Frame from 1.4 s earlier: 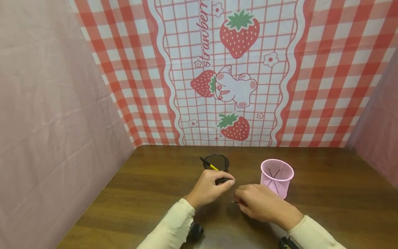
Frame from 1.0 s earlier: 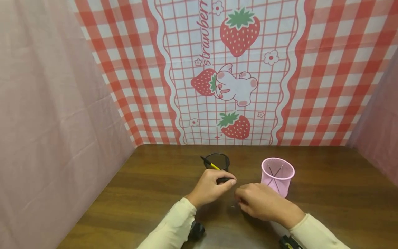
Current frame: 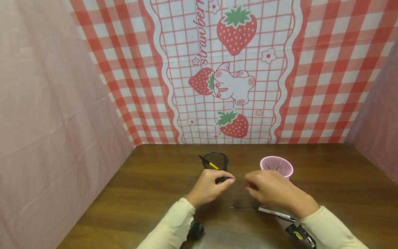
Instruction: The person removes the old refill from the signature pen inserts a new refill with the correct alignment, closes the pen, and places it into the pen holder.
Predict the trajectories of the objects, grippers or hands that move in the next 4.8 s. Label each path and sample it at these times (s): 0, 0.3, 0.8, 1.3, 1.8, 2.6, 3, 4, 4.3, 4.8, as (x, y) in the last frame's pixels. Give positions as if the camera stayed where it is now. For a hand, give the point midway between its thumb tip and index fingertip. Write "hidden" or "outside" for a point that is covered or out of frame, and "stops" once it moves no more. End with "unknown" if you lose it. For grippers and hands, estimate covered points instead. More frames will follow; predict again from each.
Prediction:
right hand: (250, 189) (250, 187) (251, 181) (260, 173) (265, 168) (270, 165) (271, 164) (269, 166) (268, 165) (271, 167)

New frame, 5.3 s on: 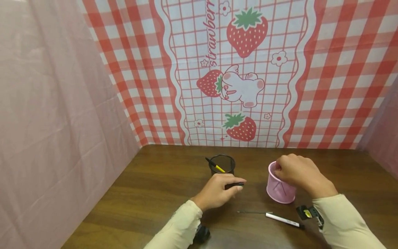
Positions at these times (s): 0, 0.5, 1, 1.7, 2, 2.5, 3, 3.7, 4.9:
thin pen refill: (282, 186) (282, 186) (282, 186) (282, 186) (282, 186) (282, 185) (282, 178) (281, 172) (267, 180)
right hand: (280, 173) (279, 172) (282, 171) (280, 171) (279, 171) (279, 168) (282, 161) (278, 161) (270, 179)

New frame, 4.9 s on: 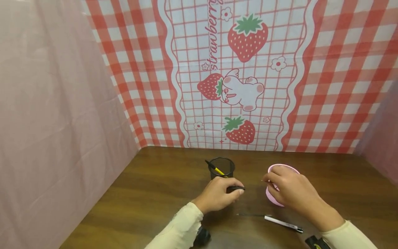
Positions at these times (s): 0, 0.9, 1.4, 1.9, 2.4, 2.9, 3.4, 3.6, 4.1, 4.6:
thin pen refill: (267, 182) (259, 191) (255, 192) stops
right hand: (269, 182) (261, 191) (257, 193) (257, 192) (256, 192) (257, 192) (255, 193) (254, 194) (253, 195) (257, 193)

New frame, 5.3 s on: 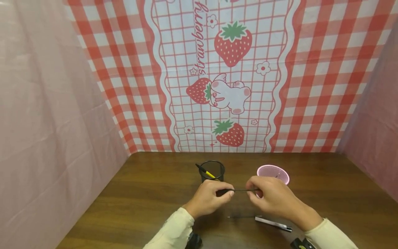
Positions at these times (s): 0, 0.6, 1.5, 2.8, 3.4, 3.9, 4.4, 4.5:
right hand: (251, 191) (248, 187) (246, 191) (241, 194) (245, 192) (250, 191) stops

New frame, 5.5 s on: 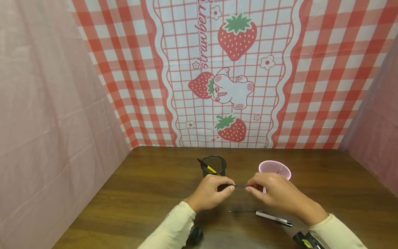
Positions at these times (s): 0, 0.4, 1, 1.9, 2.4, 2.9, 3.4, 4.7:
right hand: (249, 188) (249, 188) (250, 188) (263, 198) (266, 203) (267, 210) (267, 212) (271, 215)

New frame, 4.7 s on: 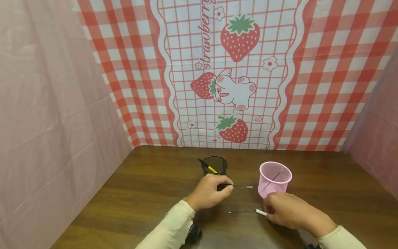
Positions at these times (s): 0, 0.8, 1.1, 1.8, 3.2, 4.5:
white pen barrel: (271, 216) (272, 217) (272, 217) (272, 212) (272, 202) (271, 193)
right hand: (271, 216) (274, 216) (275, 216) (273, 211) (275, 201) (272, 194)

